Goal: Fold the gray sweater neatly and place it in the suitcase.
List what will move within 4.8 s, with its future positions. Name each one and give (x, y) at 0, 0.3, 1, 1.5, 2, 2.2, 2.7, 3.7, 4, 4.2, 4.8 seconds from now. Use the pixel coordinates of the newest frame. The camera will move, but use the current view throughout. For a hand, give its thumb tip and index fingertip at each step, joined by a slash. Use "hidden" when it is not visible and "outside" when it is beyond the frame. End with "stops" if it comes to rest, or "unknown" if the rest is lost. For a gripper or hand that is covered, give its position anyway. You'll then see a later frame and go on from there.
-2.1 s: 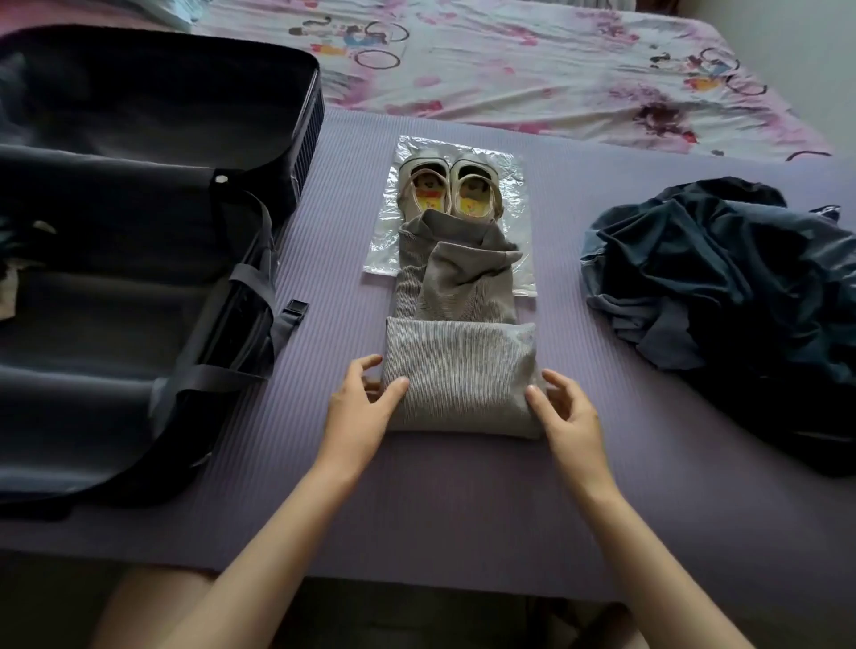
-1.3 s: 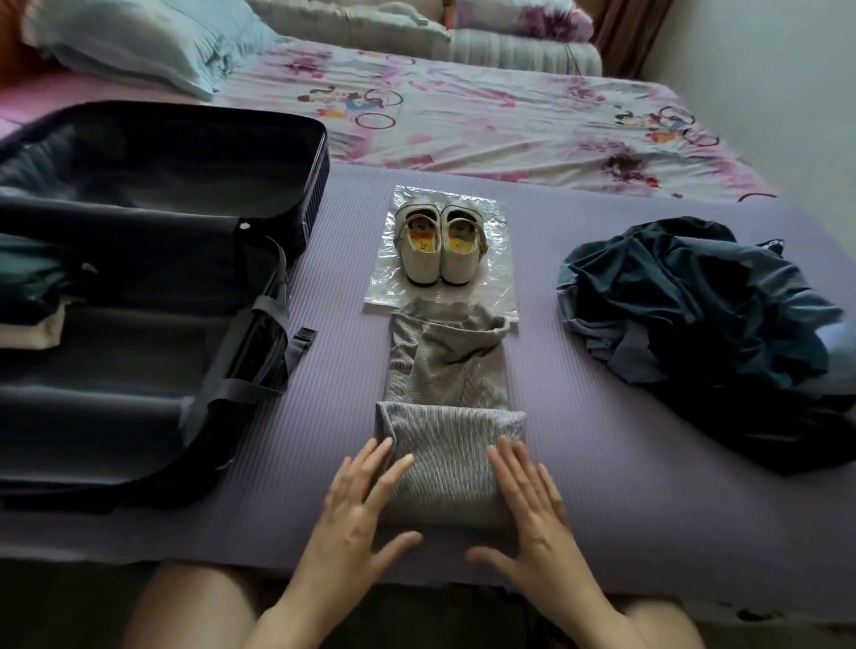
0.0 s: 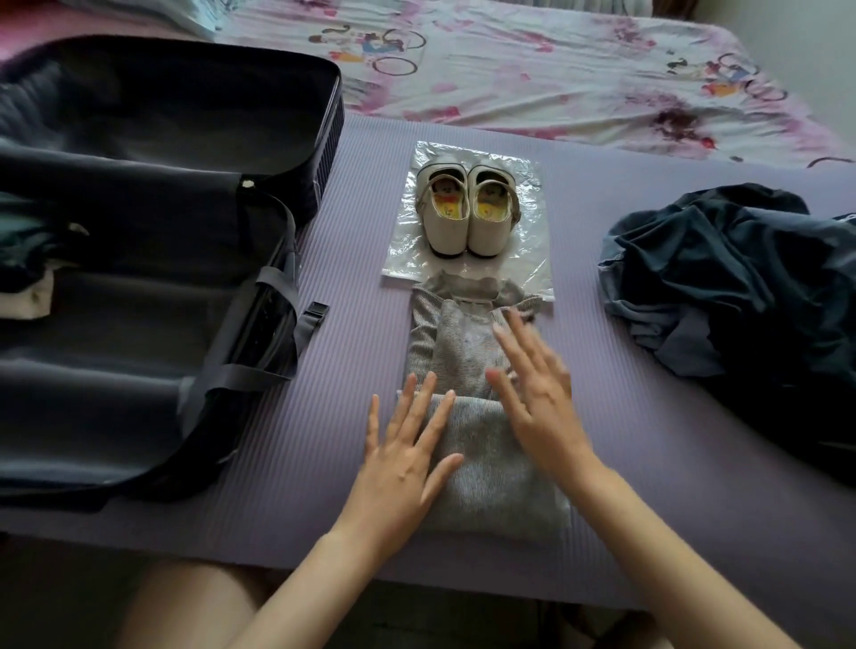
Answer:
gray sweater: (479, 412) (476, 424) (502, 334) (486, 309) (482, 334) (478, 371) (375, 425) outside outside outside outside
left hand: (461, 450)/(448, 388) (419, 545)/(424, 443) (447, 288)/(434, 299) (455, 284)/(436, 255) (449, 325)/(416, 290) (447, 362)/(411, 326) (353, 392)/(328, 326) outside outside outside (120, 286)/(145, 276)
right hand: (486, 373)/(491, 323) (500, 569)/(514, 451) (569, 301)/(561, 316) (515, 283)/(538, 256) (507, 338)/(532, 315) (507, 379)/(532, 353) (438, 423)/(472, 371) outside outside outside (199, 311)/(206, 296)

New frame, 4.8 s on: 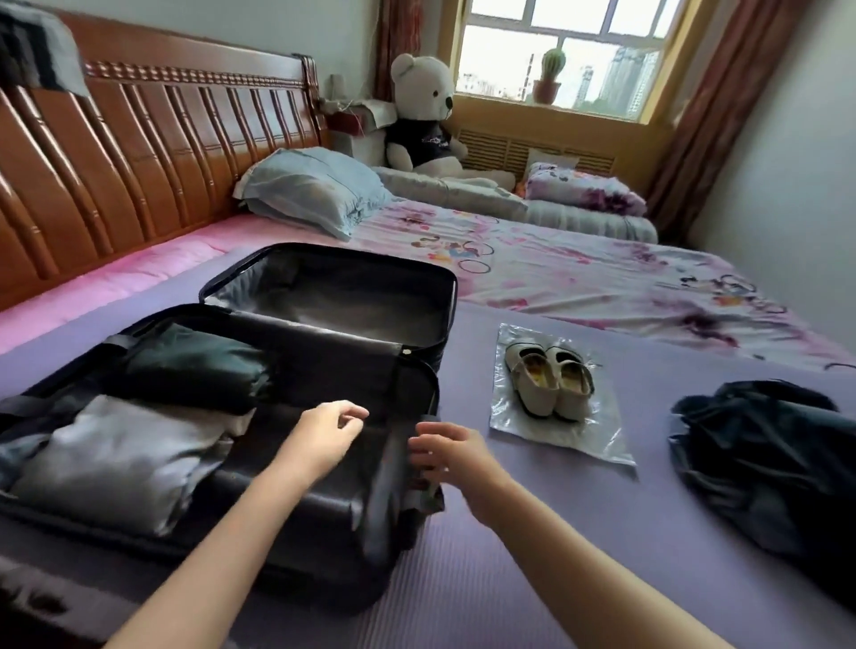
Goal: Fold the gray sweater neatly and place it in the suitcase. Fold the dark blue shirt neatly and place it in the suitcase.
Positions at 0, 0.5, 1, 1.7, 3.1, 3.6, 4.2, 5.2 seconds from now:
dark blue shirt: (776, 448) (776, 448) (798, 469) (750, 540) (635, 557) (609, 581) (629, 589) (618, 566)
left hand: (360, 422)/(370, 416) (633, 502)/(621, 479) (707, 502)/(700, 502) (616, 497)/(619, 493) (623, 528)/(619, 526) (511, 517)/(513, 503) (547, 547)/(517, 501) (633, 646)/(641, 620)
right hand: (416, 446)/(413, 435) (749, 524)/(735, 503) (793, 471)/(786, 468) (665, 592)/(660, 582) (630, 634)/(616, 616) (712, 612)/(697, 583) outside (746, 432)/(753, 429)

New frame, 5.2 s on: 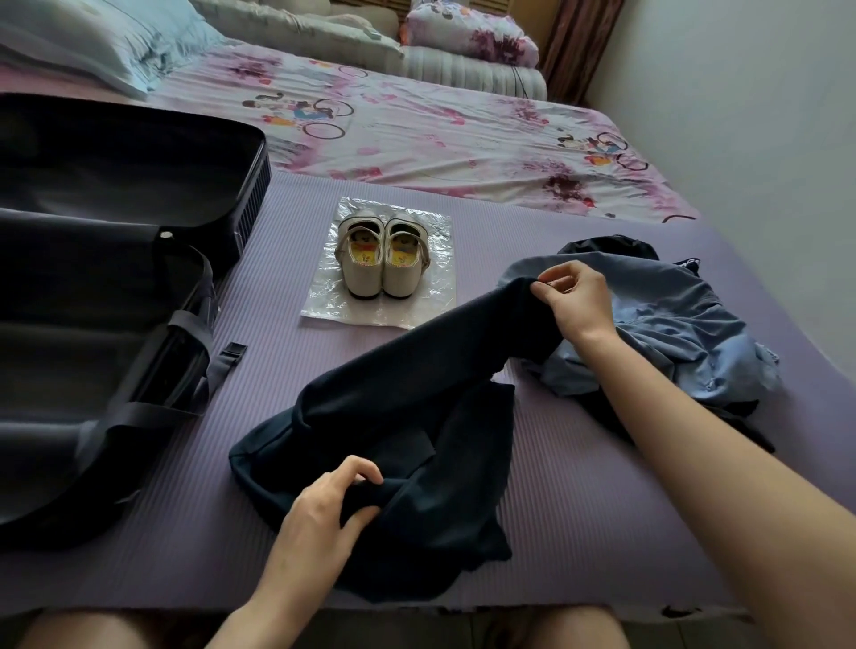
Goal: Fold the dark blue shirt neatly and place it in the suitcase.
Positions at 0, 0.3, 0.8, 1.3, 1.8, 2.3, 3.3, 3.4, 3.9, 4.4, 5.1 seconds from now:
dark blue shirt: (401, 435) (403, 451) (401, 465) (387, 457) (386, 428) (386, 431) (377, 437) (376, 442) (375, 439) (380, 416) (379, 346)
left hand: (381, 510)/(381, 488) (371, 513)/(382, 488) (356, 549)/(362, 531) (327, 548)/(335, 527) (312, 349)/(311, 328) (347, 386)/(348, 387) (291, 462)/(305, 437) (290, 497)/(313, 463) (276, 537)/(308, 509) (275, 429)/(285, 422) (316, 254)/(309, 273)
right hand: (532, 285)/(539, 281) (529, 326)/(528, 315) (410, 435)/(360, 384) (379, 387)/(374, 375) (436, 294)/(449, 304) (483, 383)/(501, 341) (461, 458)/(464, 423) (463, 493)/(453, 448) (481, 495)/(427, 468) (472, 436)/(458, 416) (449, 258)/(450, 262)

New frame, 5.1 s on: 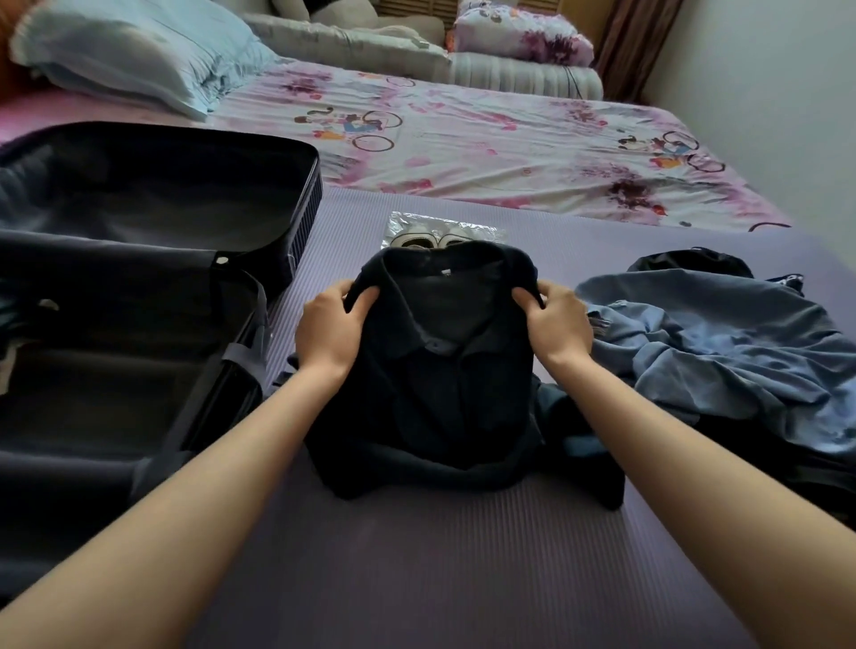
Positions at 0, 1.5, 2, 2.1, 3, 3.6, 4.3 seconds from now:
dark blue shirt: (439, 381) (419, 437) (412, 427) (421, 437) (423, 407) (450, 399) (463, 413)
left hand: (374, 283)/(366, 302) (389, 558)/(430, 509) (381, 556)/(399, 530) (339, 577)/(351, 572) (433, 551)/(445, 473) (376, 477)/(402, 423) (381, 449)/(392, 453)
right hand: (519, 285)/(518, 288) (496, 455)/(512, 441) (519, 309)/(518, 312) (553, 275)/(551, 280) (560, 435)/(551, 428) (569, 440)/(566, 406) (591, 424)/(587, 431)

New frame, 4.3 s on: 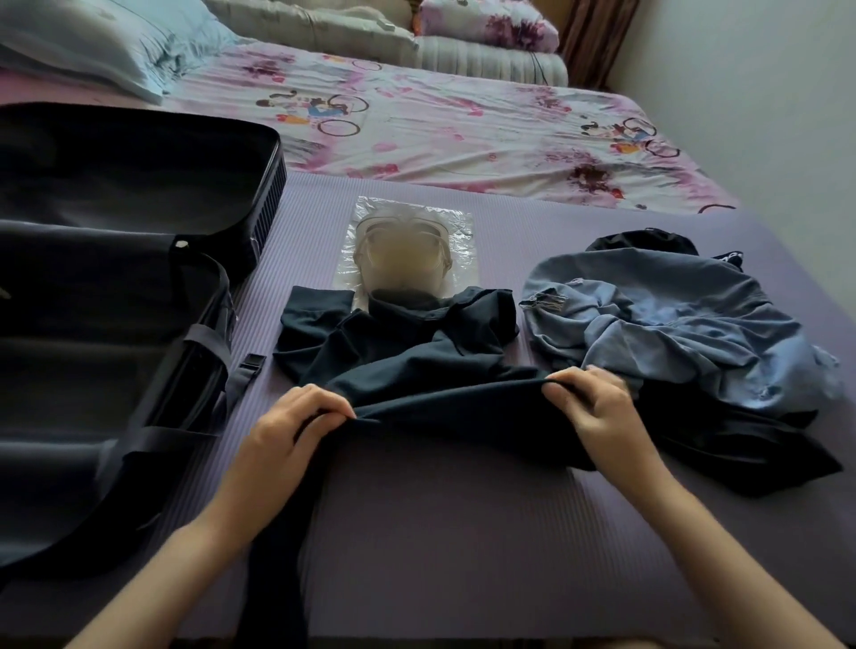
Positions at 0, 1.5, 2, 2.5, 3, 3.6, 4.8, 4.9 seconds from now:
dark blue shirt: (421, 381) (392, 483) (385, 482) (376, 471) (370, 446) (359, 448) (391, 438) (393, 444)
left hand: (341, 415)/(353, 419) (294, 520)/(305, 524) (333, 536)/(344, 503) (368, 467)/(370, 454) (341, 468)/(350, 453) (324, 431)/(323, 398) (375, 419)/(379, 393) (386, 422)/(386, 392)
right hand: (540, 387)/(536, 393) (450, 584)/(443, 572) (503, 485)/(503, 479) (461, 512)/(452, 482) (459, 342)/(472, 341) (438, 374)/(434, 356) (477, 286)/(487, 287) (467, 334)/(469, 332)

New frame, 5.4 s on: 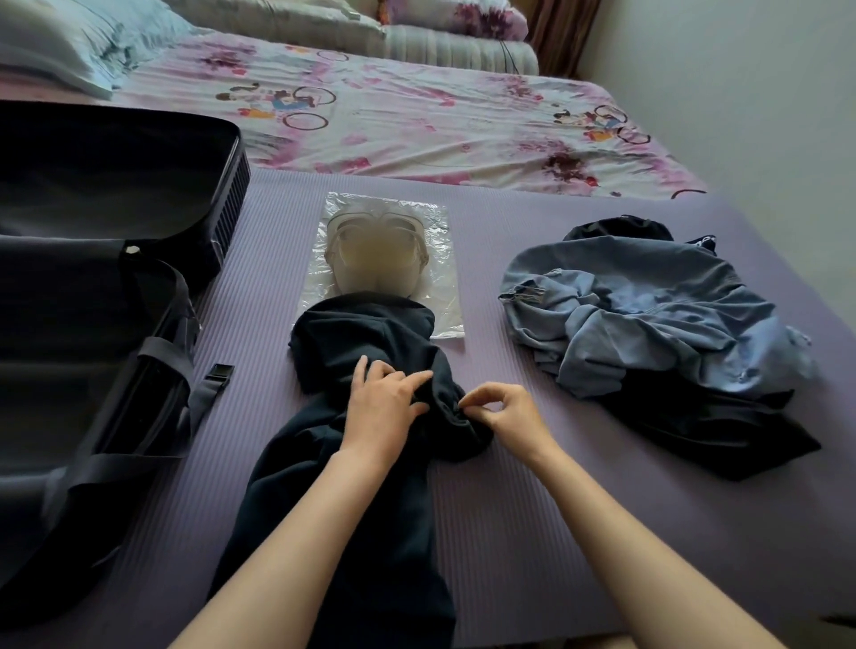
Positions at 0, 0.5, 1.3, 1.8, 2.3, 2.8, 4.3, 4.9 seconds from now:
dark blue shirt: (374, 455) (371, 461) (396, 464) (394, 466) (402, 471) (394, 473) (387, 427) (376, 418)
left hand: (431, 396)/(432, 362) (380, 397)/(390, 398) (381, 411)/(365, 377) (383, 429)/(372, 400) (509, 428)/(503, 385) (346, 421)/(320, 401) (334, 277)/(327, 273) (296, 305)/(288, 279)
right hand: (468, 415)/(457, 407) (442, 382)/(448, 392) (526, 425)/(542, 392) (559, 400)/(570, 384) (739, 349)/(741, 339) (400, 386)/(416, 343) (491, 297)/(486, 278) (436, 304)/(452, 283)

